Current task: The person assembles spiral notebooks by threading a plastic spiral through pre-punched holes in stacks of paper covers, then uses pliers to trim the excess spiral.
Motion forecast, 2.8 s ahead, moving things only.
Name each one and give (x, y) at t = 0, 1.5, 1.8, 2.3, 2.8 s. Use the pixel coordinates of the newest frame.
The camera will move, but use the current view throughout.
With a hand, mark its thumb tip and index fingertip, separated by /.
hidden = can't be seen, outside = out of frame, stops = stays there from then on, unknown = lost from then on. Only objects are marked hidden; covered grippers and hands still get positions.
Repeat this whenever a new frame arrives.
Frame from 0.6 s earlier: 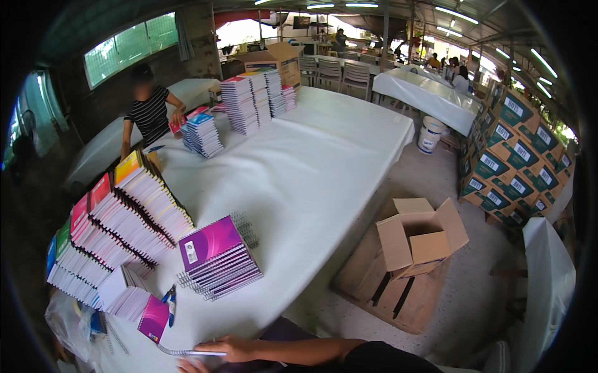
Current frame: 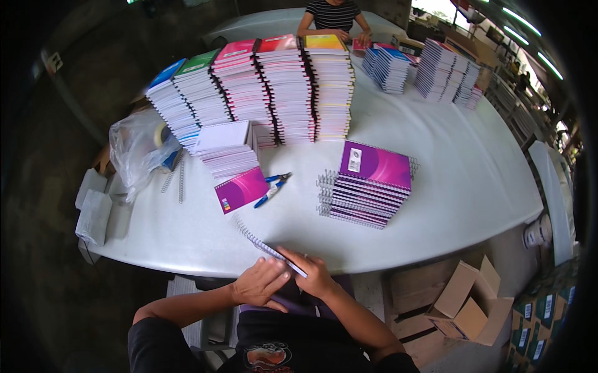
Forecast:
purple spiral notebook: (284, 261) (289, 242) (292, 242) (369, 152) (372, 153)
left hand: (283, 305)/(281, 257) (293, 246)/(295, 239) (299, 254)/(295, 241) (366, 182)/(357, 149) (343, 147)/(336, 139)
right hand: (288, 265)/(282, 248) (276, 244)/(276, 240) (282, 247)/(281, 236) (406, 180)/(426, 163) (399, 172)/(408, 162)

